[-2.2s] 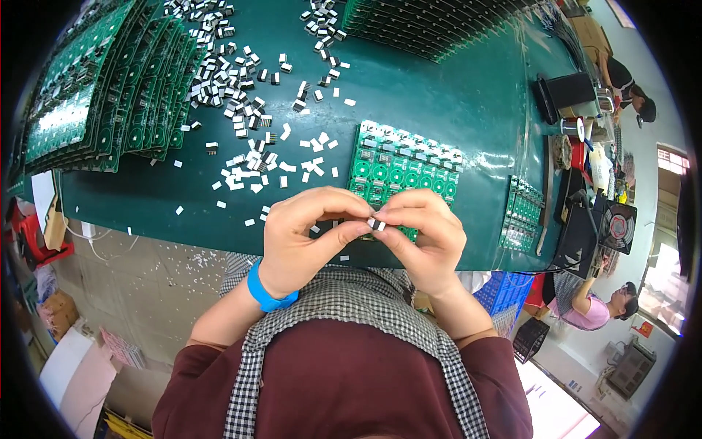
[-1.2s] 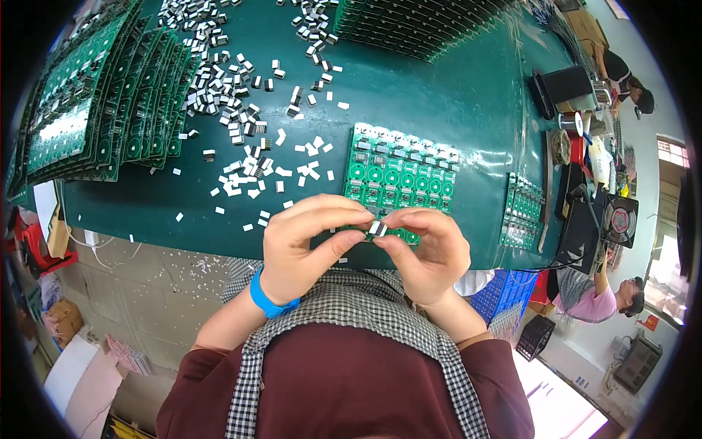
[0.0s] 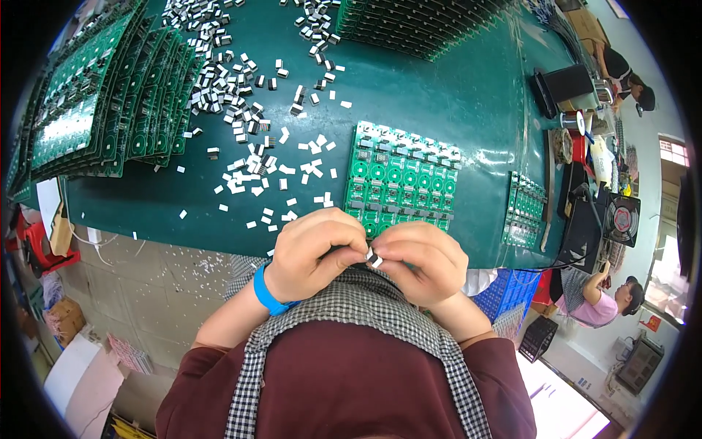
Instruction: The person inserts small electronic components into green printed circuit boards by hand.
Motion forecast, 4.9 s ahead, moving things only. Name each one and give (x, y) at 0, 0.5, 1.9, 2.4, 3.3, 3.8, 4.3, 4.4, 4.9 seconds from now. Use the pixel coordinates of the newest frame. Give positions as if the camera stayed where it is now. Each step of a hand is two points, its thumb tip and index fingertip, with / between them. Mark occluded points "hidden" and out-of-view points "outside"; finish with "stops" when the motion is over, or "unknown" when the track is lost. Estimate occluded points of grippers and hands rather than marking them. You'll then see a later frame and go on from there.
small black and white component: (374, 258) (375, 272) (398, 158) stops
small black and white component: hidden hidden (291, 186) (354, 216) (373, 246) (380, 261) (380, 244) (379, 245) (414, 162)
left hand: (366, 253)/(360, 244) (360, 263)/(364, 256) (286, 191)/(287, 183) (342, 221)/(351, 200) (358, 248)/(360, 240) (363, 261)/(366, 252) (364, 245)/(367, 234) (364, 245)/(366, 237) (272, 174)/(263, 161)
right hand: (368, 259)/(378, 245) (367, 267)/(372, 255) (409, 169)/(406, 159) (383, 212)/(387, 187) (380, 246)/(371, 244) (373, 268)/(378, 249) (376, 248)/(384, 238) (376, 249)/(384, 237) (422, 171)/(421, 161)

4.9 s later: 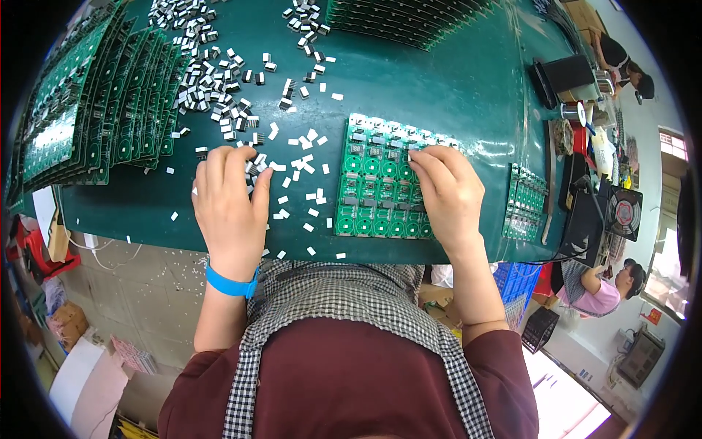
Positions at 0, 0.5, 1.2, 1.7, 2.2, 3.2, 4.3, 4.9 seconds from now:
small black and white component: hidden (261, 166) (351, 214) (373, 238) (367, 231) (372, 244) (369, 241) (376, 247)
left hand: (263, 172)/(254, 159) (258, 173)/(258, 153) (338, 217)/(340, 200) (354, 237)/(359, 223) (356, 232)/(352, 225) (362, 249)/(360, 240) (354, 248)/(361, 240) (369, 246)/(361, 237)
right hand: (419, 164)/(418, 154) (421, 169)/(413, 154) (371, 222)/(370, 191) (385, 231)/(368, 216) (372, 237)/(365, 219) (367, 246)/(380, 236) (368, 242)/(378, 239) (367, 250)/(379, 235)

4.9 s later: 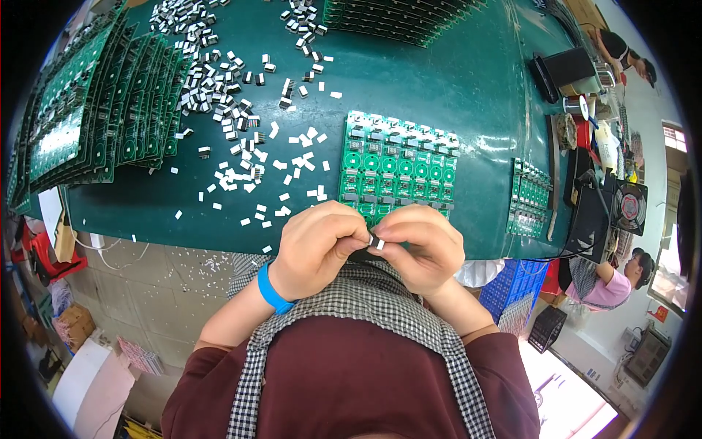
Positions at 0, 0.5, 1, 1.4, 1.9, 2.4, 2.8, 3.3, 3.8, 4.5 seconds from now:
small black and white component: (376, 243) (377, 250) (380, 249) (380, 249) (378, 261) (377, 262) (389, 252) (420, 183) (385, 219) (424, 156)
left hand: (369, 242)/(362, 232) (369, 248)/(363, 240) (370, 247)/(375, 236) (366, 249)/(372, 237) (361, 259)/(369, 250) (367, 255)/(370, 247) (370, 250)/(372, 245) (304, 191)/(305, 172) (366, 225)/(370, 217) (257, 175)/(254, 164)

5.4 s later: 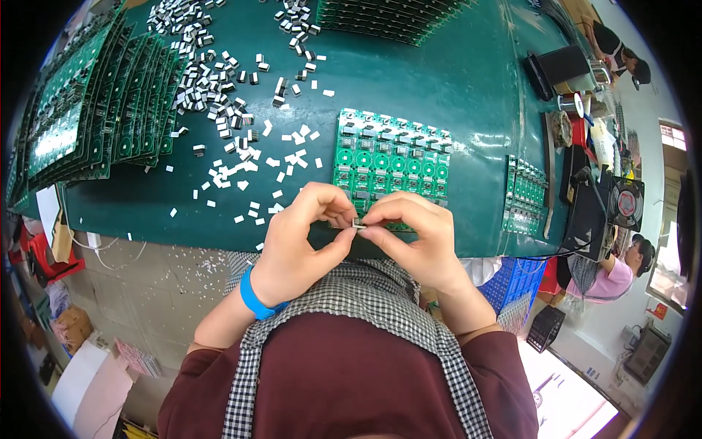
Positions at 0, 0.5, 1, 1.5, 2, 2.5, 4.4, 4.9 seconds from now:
small black and white component: (359, 224) (374, 242) (372, 257) (373, 240) (448, 159) stops
small black and white component: hidden hidden hidden hidden (244, 156) (266, 162) (368, 247) (375, 249)
left hand: (351, 231)/(345, 207) (358, 241)/(358, 234) (362, 256)/(362, 246) (361, 241)/(367, 230) (244, 163)/(240, 148) (259, 169)/(260, 157) (355, 243)/(356, 232) (359, 246)/(365, 236)
right hand: (364, 235)/(363, 220) (370, 249)/(377, 230) (365, 260)/(371, 246) (380, 240)/(389, 234) (450, 166)/(451, 157) (451, 165)/(453, 157) (366, 251)/(371, 234) (372, 253)/(379, 242)

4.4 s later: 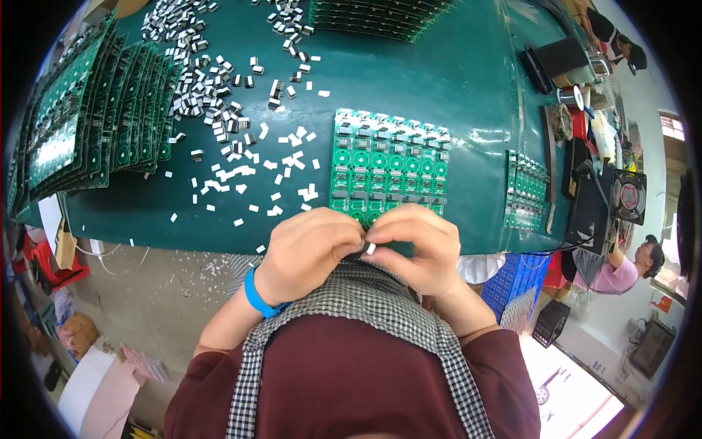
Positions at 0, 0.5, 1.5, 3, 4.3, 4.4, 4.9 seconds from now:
small black and white component: (367, 247) (374, 249) (429, 152) stops
small black and white component: hidden hidden (255, 144) (362, 240) (368, 247) stops
left hand: (355, 244)/(355, 233) (359, 247)/(365, 236) (251, 153)/(250, 139) (360, 246)/(348, 235) stops
right hand: (366, 251)/(371, 234) (372, 253)/(378, 242) (440, 159)/(437, 151) (363, 250)/(360, 232) (362, 252)/(370, 238) stops

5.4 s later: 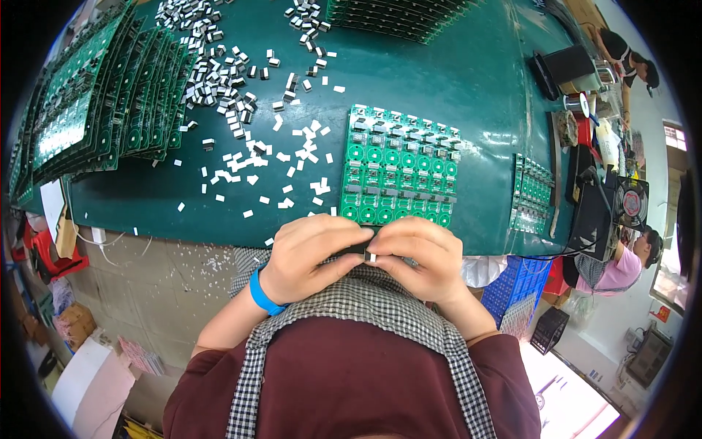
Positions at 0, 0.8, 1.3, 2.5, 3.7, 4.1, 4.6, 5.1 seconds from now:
small black and white component: (371, 257) (352, 281) (356, 295) (354, 198) stops
small black and white component: hidden hidden hidden (268, 154) (365, 235) (363, 255) (365, 264) (369, 257)
left hand: (359, 255)/(363, 241) (340, 276)/(344, 268) (345, 289)/(349, 284) (266, 163)/(268, 146) (352, 246)/(356, 232) (356, 261)/(351, 250) (355, 261)/(349, 256) (358, 259)/(359, 247)
right hand: (368, 259)/(373, 249) (354, 274)/(357, 265) (358, 291)/(360, 285) (372, 203)/(365, 193) (370, 238)/(369, 219) (372, 237)/(361, 245) (360, 271)/(364, 251) (367, 261)/(373, 250)

